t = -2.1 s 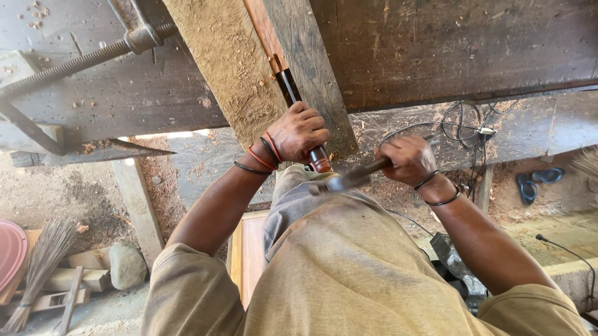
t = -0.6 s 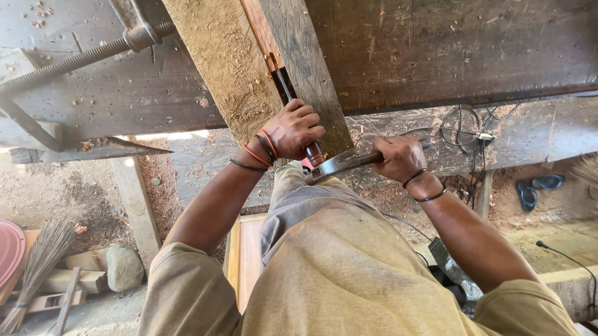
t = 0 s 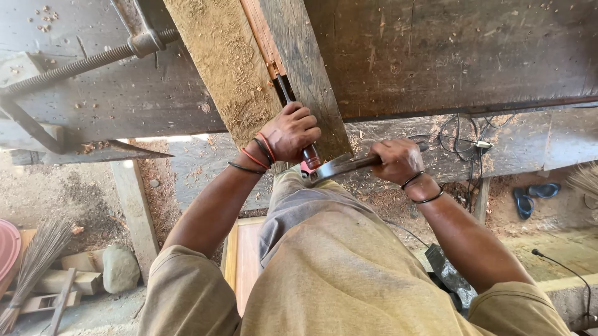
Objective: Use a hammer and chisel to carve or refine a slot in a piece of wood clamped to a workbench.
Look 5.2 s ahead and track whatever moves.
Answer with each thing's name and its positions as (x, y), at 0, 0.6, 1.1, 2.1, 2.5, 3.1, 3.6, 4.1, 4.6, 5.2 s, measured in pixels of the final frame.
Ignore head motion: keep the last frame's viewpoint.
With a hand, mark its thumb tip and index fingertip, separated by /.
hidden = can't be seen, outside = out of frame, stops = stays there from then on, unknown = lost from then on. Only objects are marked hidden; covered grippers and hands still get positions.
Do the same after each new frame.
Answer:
claw hammer with wooden handle: (351, 164) (359, 164) (397, 101) (397, 97) (395, 96) (395, 98) (395, 99) (394, 99) (396, 84) (305, 9)
wood-handled chisel: (293, 110) (288, 105) (199, 48) outside (220, 54) outside (227, 5) (228, 6) (238, 26) (251, 37)
left hand: (308, 151)/(310, 140) (313, 130)/(303, 115) (227, 46)/(229, 22) outside (275, 73)/(239, 22) outside outside outside outside/(252, 13) (272, 10)/(268, 18)
right hand: (368, 154)/(376, 156) (378, 152)/(384, 157) (388, 132)/(397, 132) (384, 120)/(404, 118) (384, 121)/(403, 120) (383, 122)/(402, 121) (383, 124)/(402, 122) (383, 124)/(401, 122) (388, 109)/(400, 114) (346, 72)/(365, 45)

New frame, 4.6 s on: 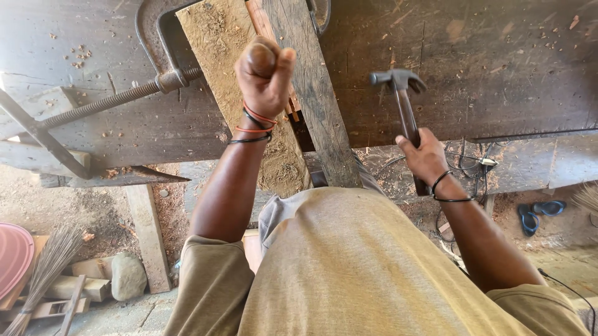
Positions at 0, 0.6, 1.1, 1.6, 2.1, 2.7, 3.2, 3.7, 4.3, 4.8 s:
claw hammer with wooden handle: (406, 117) (329, 70) outside outside (332, 18) (324, 49) (378, 81) (359, 145) stops
wood-handled chisel: (267, 75) (276, 79) (273, 66) (271, 69) (273, 68) (272, 75) (272, 49) (258, 31) (262, 44) (265, 45)
left hand: (285, 49)/(280, 64) (296, 58)/(292, 63) (295, 48)/(286, 60) (294, 51)/(285, 64) (297, 53)/(287, 62) (295, 61)/(287, 69) (289, 21)/(281, 41) (280, 3)/(274, 18) (278, 13)/(272, 34) (284, 16)/(277, 33)
right hand: (399, 139)/(410, 144) (364, 123)/(381, 100) (379, 89)/(394, 66) (383, 90)/(394, 49) (366, 102)/(379, 73) (349, 112)/(367, 78) (387, 125)/(399, 112) (369, 172)/(381, 156) (366, 171)/(379, 166) (366, 172)/(378, 164)

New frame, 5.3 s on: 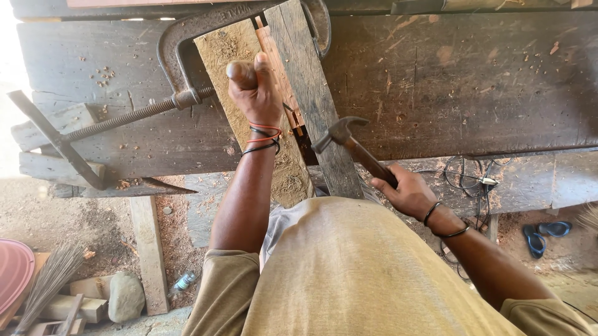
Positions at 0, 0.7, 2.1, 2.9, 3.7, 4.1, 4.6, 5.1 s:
claw hammer with wooden handle: (362, 156) (318, 91) (315, 84) (322, 90) (362, 169) stops
wood-handled chisel: (256, 88) (275, 92) (279, 93) (279, 95) (256, 76) (262, 71) (263, 70) (271, 70)
left hand: (261, 58)/(261, 72) (289, 80)/(281, 79) (298, 82)/(295, 85) (300, 85)/(296, 85) (267, 42)/(269, 58) (278, 46)/(279, 62) (278, 44)/(275, 63) (286, 48)/(282, 63)
right hand: (372, 182)/(384, 178) (352, 125)/(372, 111) (353, 133)/(369, 113) (356, 131)/(371, 111) (373, 194)/(386, 186) stops

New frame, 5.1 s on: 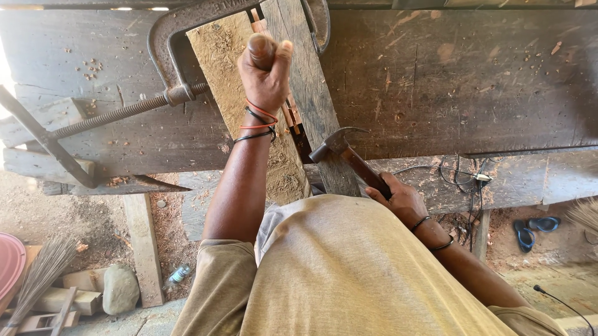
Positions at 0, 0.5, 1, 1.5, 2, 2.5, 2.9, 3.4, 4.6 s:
claw hammer with wooden handle: (359, 164) (360, 163) (369, 102) (315, 96) (321, 77) (409, 11) (330, 80) (332, 81) (356, 162)
wood-handled chisel: (267, 65) (257, 89) (275, 85) (275, 93) (274, 85) (275, 87) (276, 92) (276, 88) (260, 54)
left hand: (283, 42)/(278, 58) (262, 61)/(261, 76) (295, 61)/(287, 75) (297, 85)/(294, 81) (294, 74)/(286, 82) (297, 74)/(289, 85) (293, 80)/(285, 84) (293, 79)/(288, 75) (278, 25)/(273, 41)
right hand: (367, 189)/(378, 182) (369, 189)/(381, 181) (390, 153)/(391, 139) (351, 137)/(368, 113) (367, 122)/(380, 106) (394, 125)/(405, 85) (359, 143)/(370, 111) (358, 139)/(370, 109) (367, 186)/(380, 183)

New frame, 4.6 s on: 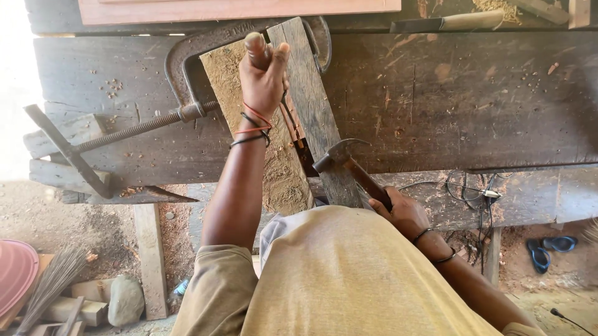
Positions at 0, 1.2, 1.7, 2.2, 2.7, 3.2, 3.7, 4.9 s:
claw hammer with wooden handle: (361, 176) (361, 175) (390, 72) (311, 131) (317, 113) (334, 69) (325, 94) (360, 176)
wood-handled chisel: (269, 75) (278, 83) (278, 93) (278, 91) (277, 105) (280, 103) (280, 102) (268, 86)
left hand: (286, 48)/(281, 63) (295, 60)/(287, 75) (295, 78)/(288, 86) (298, 84)/(291, 94) (294, 94)/(291, 99) (300, 89)/(291, 100) (299, 89)/(291, 98) (283, 59)/(277, 73)
right hand: (371, 200)/(384, 197) (372, 200)/(386, 199) (405, 136)/(416, 123) (344, 167)/(366, 148) (351, 143)/(374, 133) (373, 127)/(386, 110) (358, 141)/(376, 118) (374, 204)/(387, 196)

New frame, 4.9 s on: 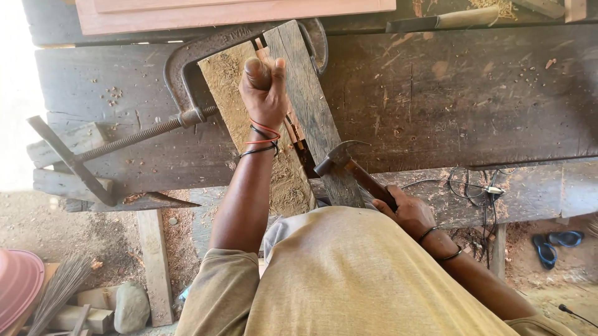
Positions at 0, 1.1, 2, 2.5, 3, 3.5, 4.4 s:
claw hammer with wooden handle: (361, 175) (362, 177) (317, 111) (319, 111) (393, 37) (324, 65) (361, 179)
wood-handled chisel: (265, 89) (270, 90) (276, 109) (276, 103) (278, 98) (279, 95) (270, 81)
left hand: (279, 62)/(273, 75) (283, 64)/(275, 79) (295, 95)/(291, 98) (294, 95)/(290, 92) (298, 83)/(288, 95) (298, 80)/(289, 91) (288, 56)/(283, 75)
right hand: (375, 202)/(388, 195) (376, 203)/(388, 195) (358, 148)/(375, 130) (356, 137)/(376, 124) (399, 112)/(399, 77) (352, 129)/(366, 103) (375, 207)/(385, 201)

